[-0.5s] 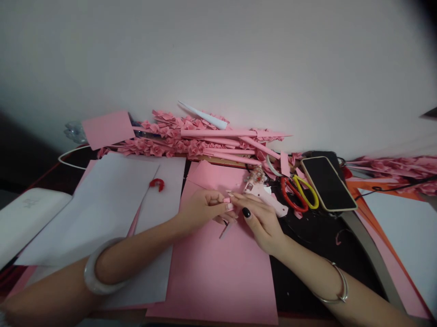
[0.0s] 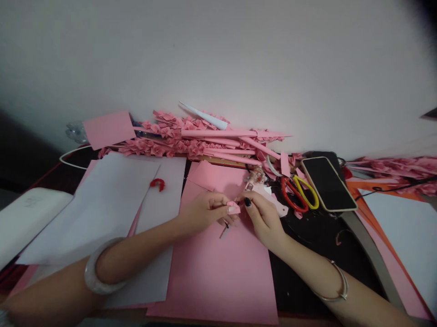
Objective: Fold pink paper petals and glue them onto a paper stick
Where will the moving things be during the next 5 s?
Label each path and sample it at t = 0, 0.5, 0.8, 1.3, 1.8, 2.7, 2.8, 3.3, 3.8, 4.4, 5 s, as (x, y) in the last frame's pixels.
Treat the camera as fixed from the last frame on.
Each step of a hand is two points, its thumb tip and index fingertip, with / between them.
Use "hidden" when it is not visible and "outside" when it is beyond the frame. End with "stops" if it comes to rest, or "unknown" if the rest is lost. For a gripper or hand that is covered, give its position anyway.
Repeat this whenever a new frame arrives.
left hand: (238, 209)/(236, 215) (238, 219)/(230, 227) (236, 216)/(231, 219) (236, 207)/(231, 212) (232, 204)/(234, 210) (231, 206)/(228, 208) (232, 207)/(228, 203) (229, 204)/(227, 199) (233, 212)/(232, 211) (233, 218)/(230, 217) (231, 221)/(224, 217)
right hand: (246, 201)/(238, 206) (239, 209)/(243, 223) (240, 207)/(242, 216) (243, 203)/(241, 204) (241, 205)/(239, 208) (239, 206)/(238, 211) (240, 206)/(239, 214) (243, 200)/(244, 206) (240, 205)/(244, 219) (237, 210)/(240, 219) (237, 215)/(240, 225)

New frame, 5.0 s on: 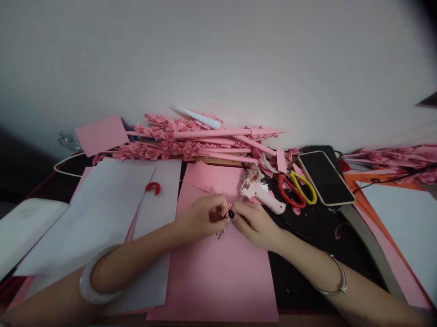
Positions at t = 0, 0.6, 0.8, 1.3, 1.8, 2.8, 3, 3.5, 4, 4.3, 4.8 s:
left hand: (228, 221)/(220, 218) (222, 222)/(219, 223) (223, 223)/(220, 223) (225, 219)/(226, 221) (223, 219)/(223, 221) (219, 217)/(217, 222) (219, 219)/(219, 223) (220, 219)/(221, 225) (225, 220)/(224, 224) (226, 223)/(224, 226) (230, 215)/(227, 224)

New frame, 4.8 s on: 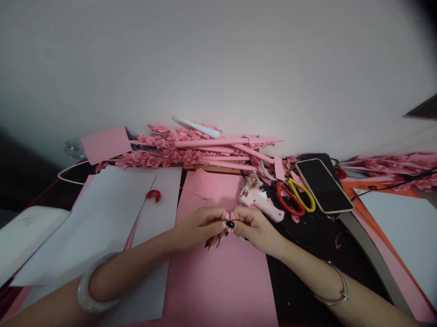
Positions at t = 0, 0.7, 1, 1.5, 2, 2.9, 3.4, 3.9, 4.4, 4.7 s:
right hand: (228, 222)/(237, 231) (231, 217)/(239, 235) (231, 217)/(240, 236) (234, 214)/(237, 231) (236, 216)/(227, 215) (234, 221)/(242, 235) (237, 218)/(241, 234) (235, 222)/(240, 236) (234, 221)/(241, 234) (233, 216)/(242, 229)

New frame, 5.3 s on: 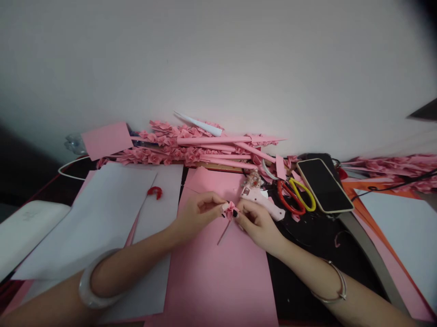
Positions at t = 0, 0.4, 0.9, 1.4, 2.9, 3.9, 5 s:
small folded pink paper petal: (229, 210) (231, 208) (228, 210) (226, 212) (217, 193) stops
left hand: (227, 207)/(230, 210) (230, 209)/(232, 205) (231, 213)/(230, 208) (229, 215)/(231, 211) (221, 198)/(219, 191) (220, 199)/(220, 192) (220, 200)/(221, 193)
right hand: (233, 210)/(239, 222) (235, 209)/(243, 221) (235, 214)/(241, 225) (236, 214)/(239, 224) (255, 202)/(260, 182) (251, 206)/(252, 206) (248, 207)/(250, 210)

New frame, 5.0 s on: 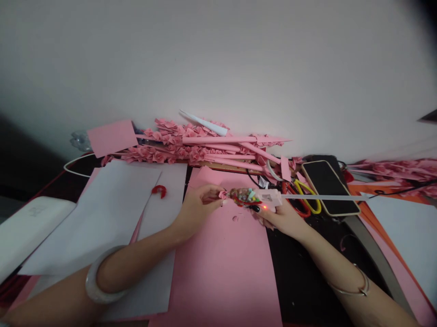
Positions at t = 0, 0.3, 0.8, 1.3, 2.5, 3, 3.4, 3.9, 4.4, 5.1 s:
small folded pink paper petal: (223, 194) (223, 193) (222, 191) (233, 210) (236, 215) stops
left hand: (225, 200)/(227, 194) (225, 199)/(225, 194) (225, 196)/(222, 190) (235, 215)/(237, 208) (237, 222)/(238, 212) stops
right hand: (254, 208)/(256, 211) (255, 207)/(255, 210) (260, 200)/(259, 183) (250, 217)/(245, 204) (244, 218)/(240, 214) (246, 219)/(241, 215) (245, 217)/(238, 213) (246, 218)/(238, 212) (246, 217)/(241, 213) (244, 216)/(241, 215)

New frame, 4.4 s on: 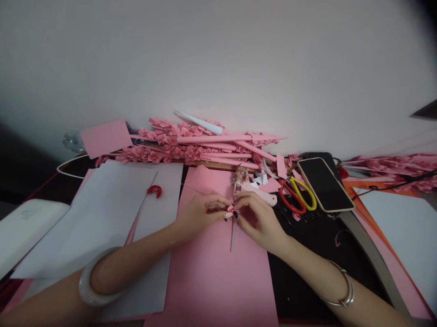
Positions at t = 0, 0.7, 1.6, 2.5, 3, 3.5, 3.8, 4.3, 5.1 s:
right hand: (241, 215)/(236, 211) (239, 213)/(236, 213) (235, 213)/(238, 218) (235, 211)/(239, 215) (242, 201)/(241, 214) (235, 211)/(238, 214) (234, 210)/(239, 217) (235, 211)/(241, 218) (239, 208)/(240, 211)

